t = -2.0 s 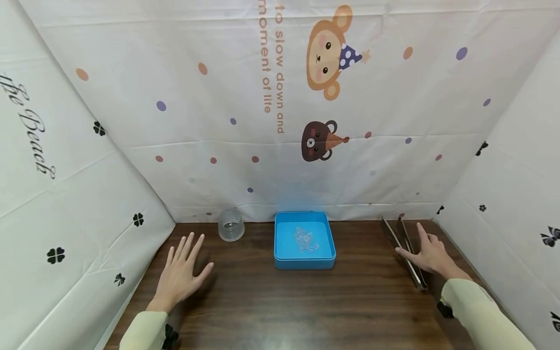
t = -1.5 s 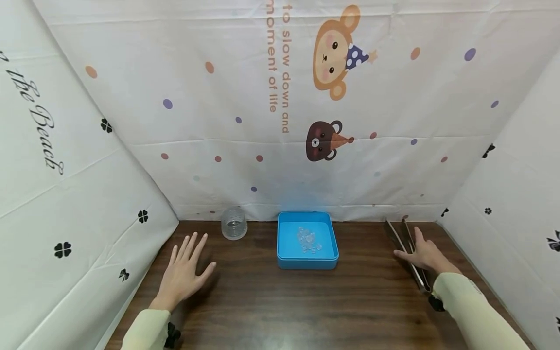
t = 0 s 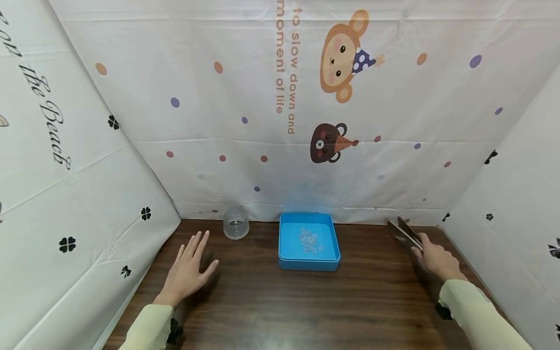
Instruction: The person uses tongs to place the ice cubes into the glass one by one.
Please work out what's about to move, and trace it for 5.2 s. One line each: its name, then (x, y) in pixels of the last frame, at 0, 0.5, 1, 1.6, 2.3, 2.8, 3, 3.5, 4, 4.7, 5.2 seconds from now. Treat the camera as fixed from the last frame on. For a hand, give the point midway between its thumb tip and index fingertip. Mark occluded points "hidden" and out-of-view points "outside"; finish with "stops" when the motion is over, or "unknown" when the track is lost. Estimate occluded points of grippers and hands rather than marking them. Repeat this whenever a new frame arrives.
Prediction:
metal tongs: (413, 241) (413, 242) (422, 243) (426, 246) (427, 250) (426, 248) (424, 245) (422, 242) (415, 236) (401, 225) (381, 219)
clear drinking glass: (235, 223) (235, 223) (235, 223) (236, 222) (236, 222) (235, 227) (236, 232) (241, 255) (256, 275) (284, 294) (294, 298)
left hand: (212, 249) (217, 240) (226, 228) (232, 222) (232, 221) (232, 226) (232, 232) (240, 254) (255, 274) (286, 292) (297, 297)
right hand: (422, 244) (420, 245) (427, 246) (432, 251) (432, 255) (432, 252) (431, 251) (427, 246) (421, 239) (406, 228) (385, 221)

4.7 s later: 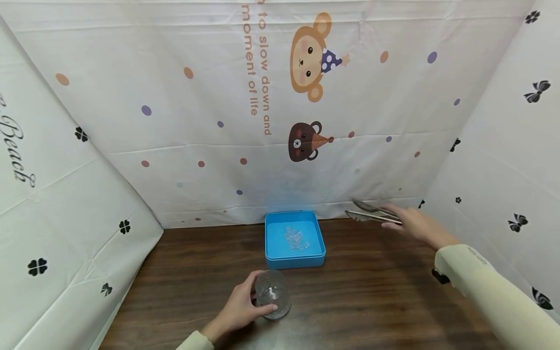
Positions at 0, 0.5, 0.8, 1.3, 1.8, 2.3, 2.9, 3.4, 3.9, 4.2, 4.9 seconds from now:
metal tongs: (379, 215) (360, 211) (348, 210) (330, 214) (317, 224) (315, 227) (315, 229) (316, 228) (318, 223) (318, 221) (317, 230)
clear drinking glass: (272, 294) (283, 296) (288, 298) stops
left hand: (274, 291) (286, 294) (292, 298) stops
right hand: (384, 217) (365, 213) (354, 212) (334, 216) (322, 224) (321, 228) (321, 231) (322, 229) (326, 225) (326, 221) (329, 235)

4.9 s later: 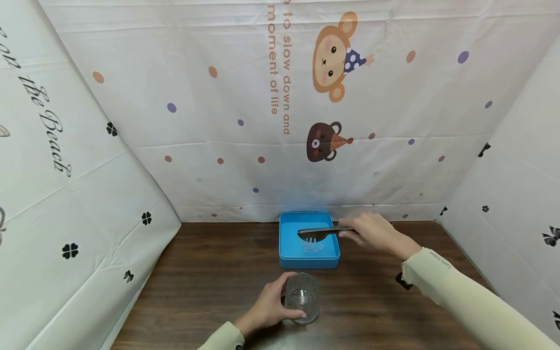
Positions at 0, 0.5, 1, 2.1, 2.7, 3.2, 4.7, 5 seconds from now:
metal tongs: (333, 231) (329, 250) (331, 261) (331, 262) (330, 249) (328, 229) (319, 218) (318, 219)
clear ice cube: (308, 238) (303, 257) (302, 270) (303, 296) stops
right hand: (345, 237) (347, 256) (350, 267) (346, 269) (341, 255) (336, 231) (326, 217) (324, 218)

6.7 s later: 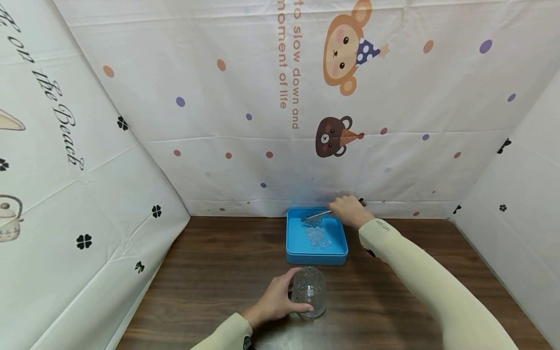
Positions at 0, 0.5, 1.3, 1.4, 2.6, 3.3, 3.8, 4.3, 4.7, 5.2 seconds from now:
metal tongs: (324, 215) (326, 211) (336, 211) (337, 211) (340, 241) (338, 254) (338, 253) (338, 253) (339, 245) (337, 226)
clear ice cube: (310, 224) (310, 217) (315, 215) (316, 215) (313, 247) (310, 263) (306, 289) stops
right hand: (334, 217) (337, 213) (346, 212) (347, 213) (358, 246) (354, 259) (350, 257) (350, 257) (351, 247) (347, 228)

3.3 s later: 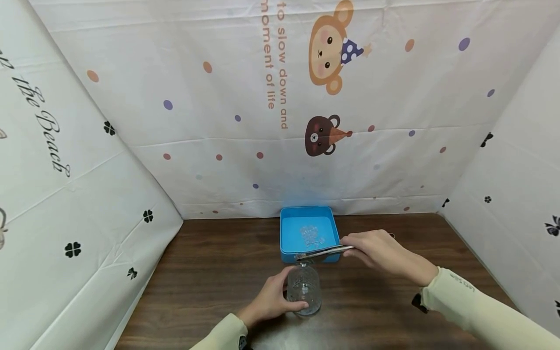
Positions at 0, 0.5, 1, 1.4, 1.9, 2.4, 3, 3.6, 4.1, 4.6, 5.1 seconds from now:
metal tongs: (331, 251) (331, 250) (331, 250) (331, 242) (329, 224) (327, 213) (332, 209) (330, 216) stops
clear ice cube: (304, 262) (300, 287) stops
right hand: (346, 255) (342, 253) (343, 253) (343, 243) (339, 225) (338, 213) (340, 212) (344, 223) (342, 226) (342, 225) (336, 223)

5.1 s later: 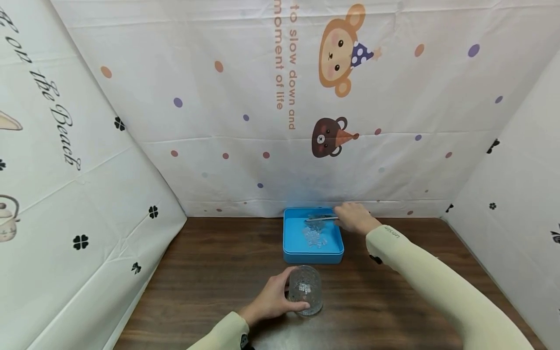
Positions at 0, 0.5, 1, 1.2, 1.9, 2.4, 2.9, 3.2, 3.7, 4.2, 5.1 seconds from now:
metal tongs: (329, 218) (328, 218) (330, 216) (330, 212) (334, 207) (336, 208) (337, 209) (336, 214) (334, 234) (333, 253) (333, 258)
clear ice cube: (314, 227) (313, 225) (314, 222) (314, 218) (314, 209) (316, 210) (316, 211) (314, 216) (308, 238) (304, 260) (301, 283)
right hand: (340, 225) (338, 224) (339, 221) (338, 216) (348, 213) (348, 213) (348, 213) (354, 223) (349, 240) (349, 260) (347, 264)

